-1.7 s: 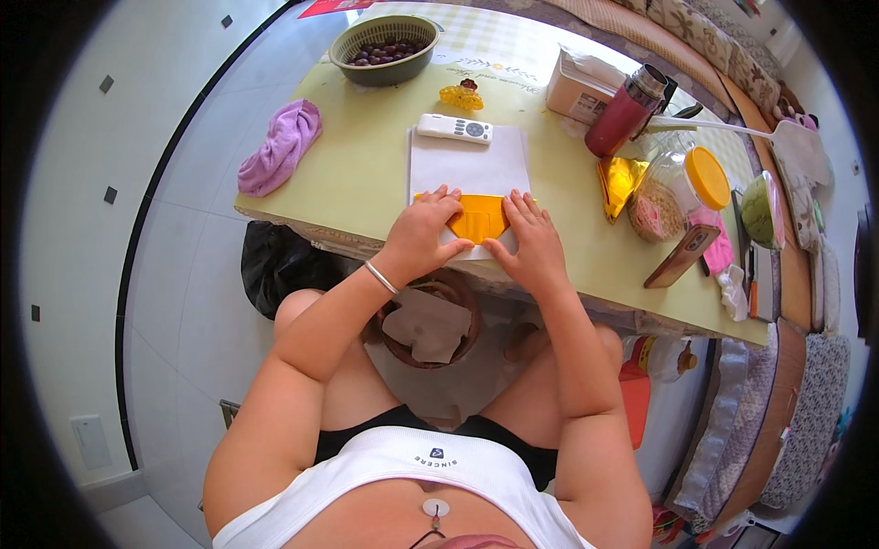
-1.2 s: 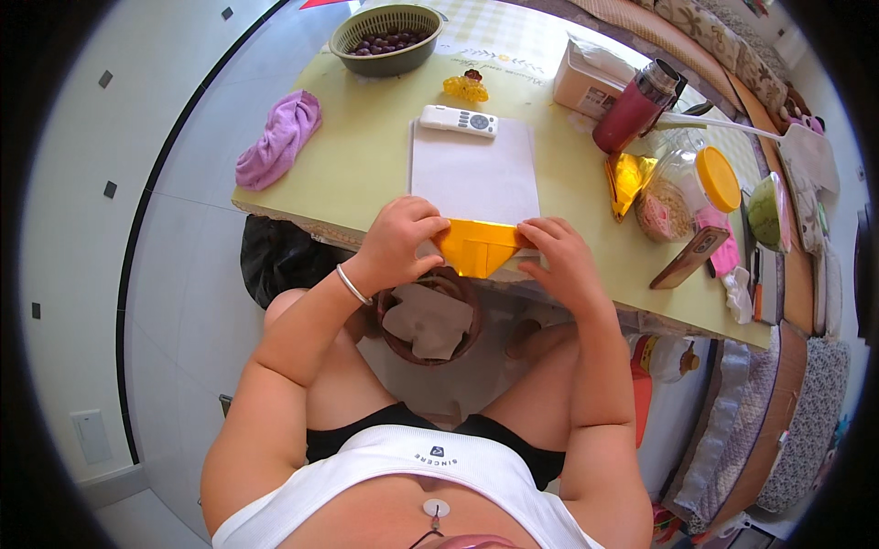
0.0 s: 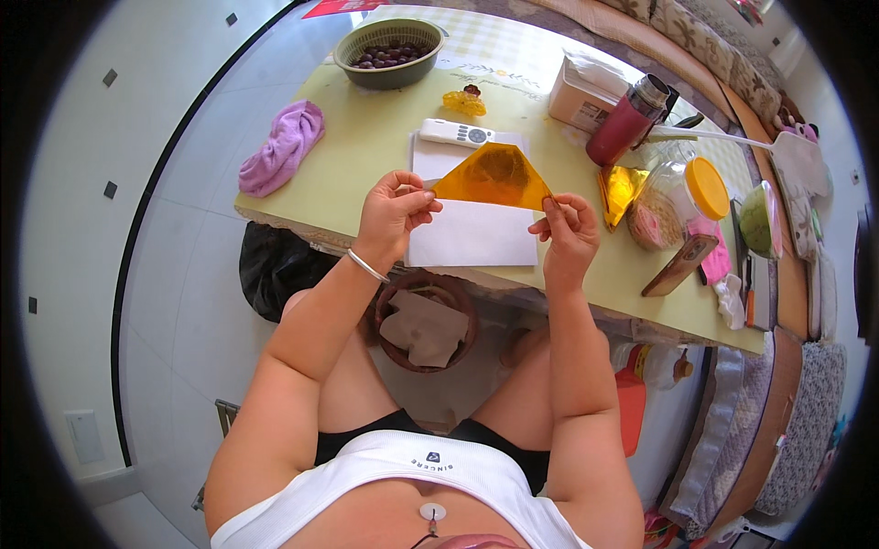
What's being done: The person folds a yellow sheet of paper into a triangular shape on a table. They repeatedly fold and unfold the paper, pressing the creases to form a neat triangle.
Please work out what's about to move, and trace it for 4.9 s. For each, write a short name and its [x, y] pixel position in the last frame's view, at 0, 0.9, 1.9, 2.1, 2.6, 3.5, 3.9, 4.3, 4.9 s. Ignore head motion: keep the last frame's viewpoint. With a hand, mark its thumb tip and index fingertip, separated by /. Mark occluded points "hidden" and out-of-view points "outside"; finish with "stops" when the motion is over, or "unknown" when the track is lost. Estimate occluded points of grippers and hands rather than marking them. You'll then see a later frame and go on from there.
gold foil paper sheet: [493, 180] [473, 175] [476, 184] [481, 187] [487, 160] [615, 193] stops
stack of white paper: [472, 213] [472, 213] [472, 213] [472, 213] [472, 213] [472, 213] [472, 213] [472, 213] [473, 190]
left hand: [427, 191]/[420, 184] [411, 178]/[413, 175] [424, 188]/[425, 183] [430, 191]/[431, 189] [426, 179]/[425, 177] [593, 193]/[591, 198] [600, 197]/[591, 202] [497, 221]/[485, 203] [442, 243]/[445, 236]
right hand: [549, 202]/[557, 196] [526, 209]/[526, 196] [531, 202]/[528, 195] [535, 203]/[532, 197] [549, 197]/[538, 206] [603, 258]/[580, 270] [597, 256]/[570, 265] [520, 231]/[517, 227] [515, 256]/[513, 219]

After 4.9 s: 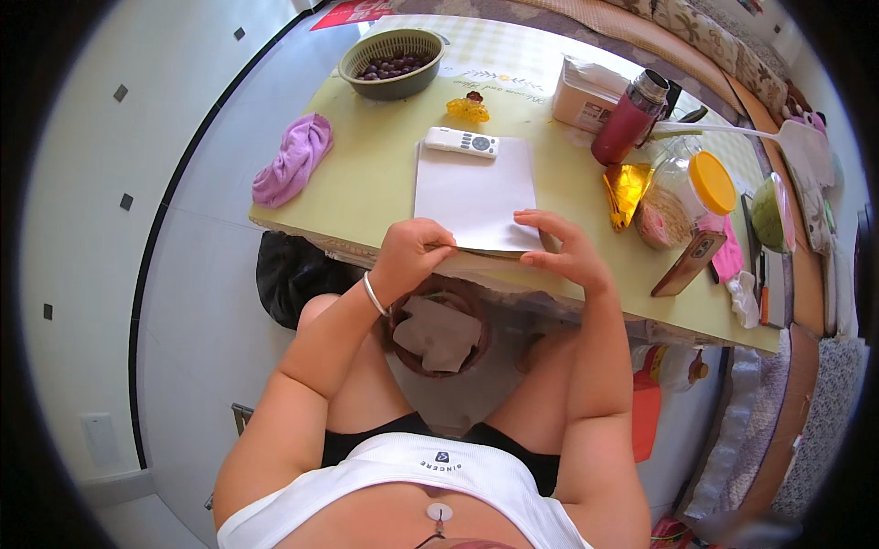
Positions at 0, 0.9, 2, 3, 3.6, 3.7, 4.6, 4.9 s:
stack of white paper: [477, 195] [454, 216] stops
left hand: [449, 248]/[451, 241] [428, 197]/[415, 172] [453, 219]/[464, 197] [424, 239]/[407, 188] [428, 195]/[419, 175] [424, 195]/[416, 175] [418, 182]/[419, 175] [418, 189]/[419, 193]
right hand: [520, 259]/[518, 223] [523, 194]/[535, 203] [520, 195]/[538, 200] [509, 236]/[521, 198] [527, 191]/[532, 180] [526, 196]/[535, 181] [531, 193]/[527, 190] [531, 188]/[528, 196]

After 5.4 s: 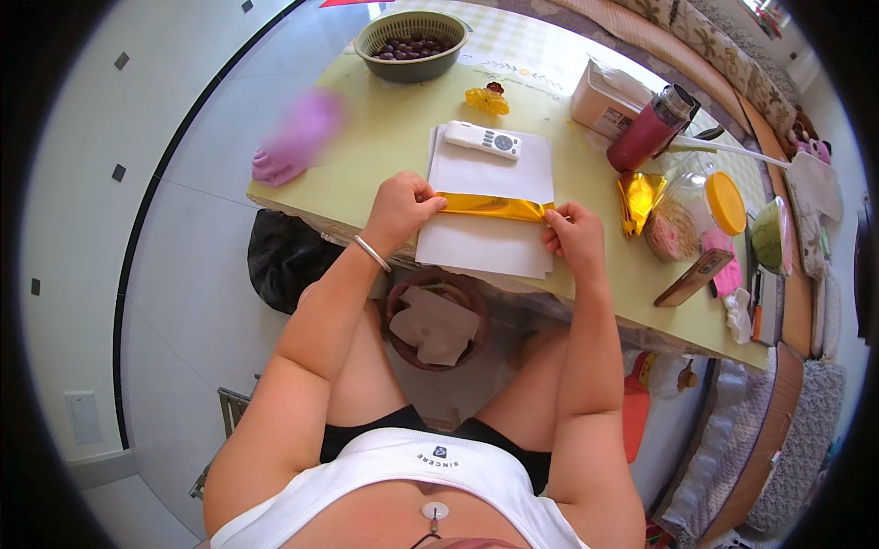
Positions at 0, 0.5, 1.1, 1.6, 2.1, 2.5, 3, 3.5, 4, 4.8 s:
gold foil paper sheet: [493, 207] [496, 206] [500, 207] [505, 207] [496, 207] [497, 208] [482, 227] [472, 221] stops
white remote control: [482, 140] [482, 140] [482, 140] [482, 140] [482, 140] [482, 140] [482, 140] [508, 152] [503, 139] [495, 134]
left hand: [441, 201]/[429, 202] [444, 204]/[430, 204] [460, 213]/[490, 210] [492, 249]/[502, 200] [493, 281]/[481, 201] [479, 273]/[460, 198] [469, 222]/[461, 190] [488, 252]/[479, 223] [490, 254]/[480, 225] [497, 261]/[480, 225]
right hand: [547, 211]/[547, 218] [550, 205]/[548, 215] [540, 204]/[557, 187] [476, 253]/[494, 205] [490, 251]/[519, 202] [506, 248]/[543, 200] [499, 263]/[510, 250] [510, 191]/[509, 176] [498, 190]/[504, 157] [494, 178]/[495, 155]

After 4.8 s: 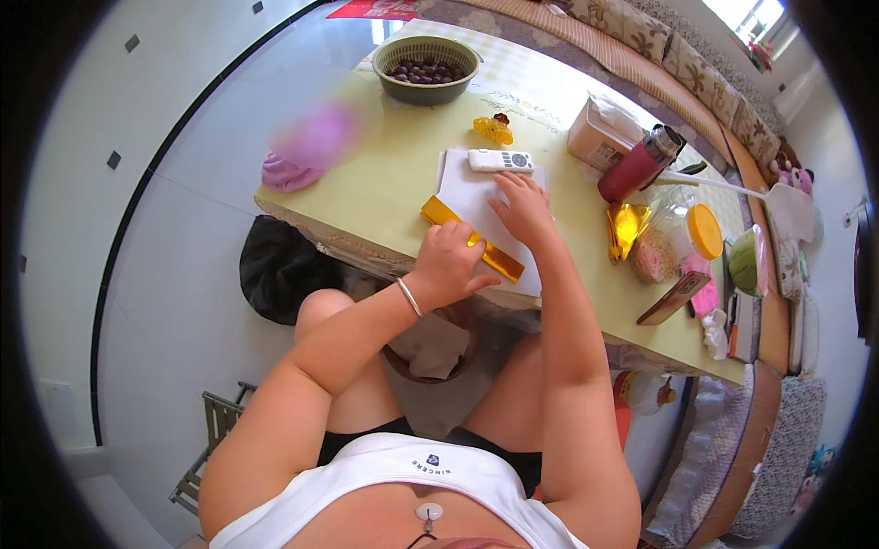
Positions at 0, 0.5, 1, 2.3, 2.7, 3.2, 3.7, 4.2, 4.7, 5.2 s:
gold foil paper sheet: [474, 240] [459, 226] [502, 230] [489, 241] [493, 241] [490, 241] [490, 240] [488, 238] [481, 234] [491, 235]
stack of white paper: [488, 215] [495, 233] [494, 197] stops
left hand: [496, 280]/[481, 245] [489, 277]/[461, 259] [479, 248]/[488, 234] [457, 228]/[447, 228] [476, 251]/[491, 237] [489, 297]/[488, 242] [488, 303]/[496, 247] [477, 302]/[492, 244] [464, 285]/[467, 233] [469, 251]/[466, 231]
right hand: [494, 203]/[495, 181] [519, 290]/[522, 268] [506, 307]/[501, 281] [526, 239]/[536, 242] [524, 235]/[537, 243] [528, 232]/[540, 242] [529, 232]/[543, 231] [461, 284]/[491, 231] [478, 270]/[504, 230] [516, 274]/[523, 260]

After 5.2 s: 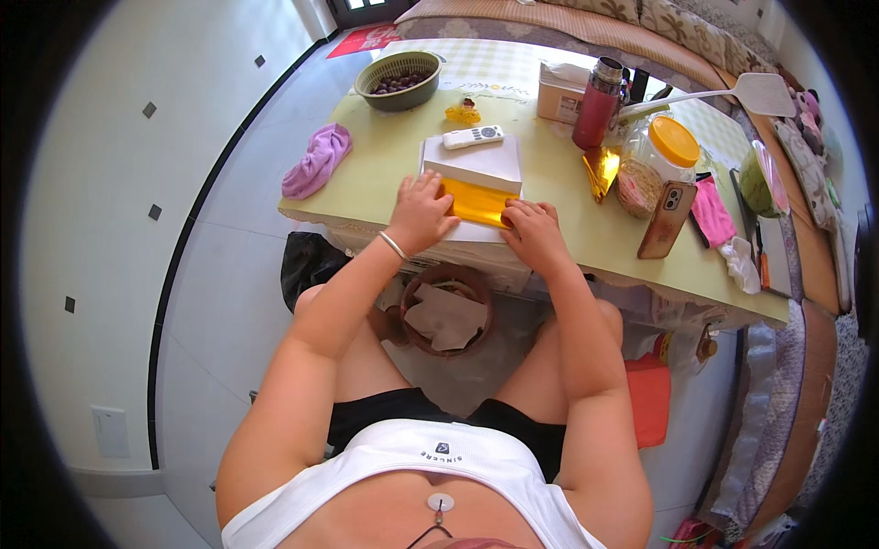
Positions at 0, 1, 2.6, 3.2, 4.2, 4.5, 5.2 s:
left hand: [456, 219]/[451, 202] [488, 230]/[483, 223] [476, 202]/[467, 209] [446, 219]/[438, 215] [478, 261]/[482, 211] [478, 262]/[482, 214] [436, 253]/[446, 230]
right hand: [503, 232]/[508, 218] [507, 222]/[503, 209] [476, 256]/[484, 197] [478, 257]/[463, 213] [487, 247]/[477, 228] [514, 225]/[511, 202] [484, 230]/[487, 221]

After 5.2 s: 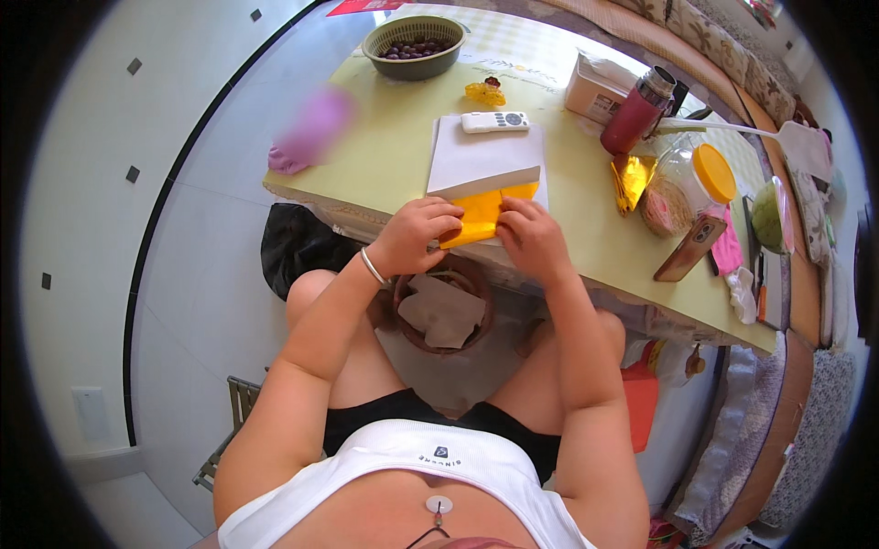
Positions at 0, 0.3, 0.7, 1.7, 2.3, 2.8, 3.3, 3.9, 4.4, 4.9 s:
left hand: [444, 249]/[459, 225] [446, 228]/[449, 217] [440, 205]/[431, 205] [448, 239]/[460, 214] [446, 249]/[459, 213] [450, 261]/[471, 222] [473, 241]/[469, 219] [473, 217]/[473, 200] [480, 268]/[484, 210] [474, 256]/[467, 209]
right hand: [500, 230]/[504, 220] [475, 235]/[484, 227] [480, 223]/[493, 227] [478, 220]/[475, 199] [477, 223]/[474, 201] [480, 230]/[474, 203] [517, 209]/[518, 175] [509, 205]/[491, 175] [511, 217]/[513, 183] [523, 236]/[520, 190]

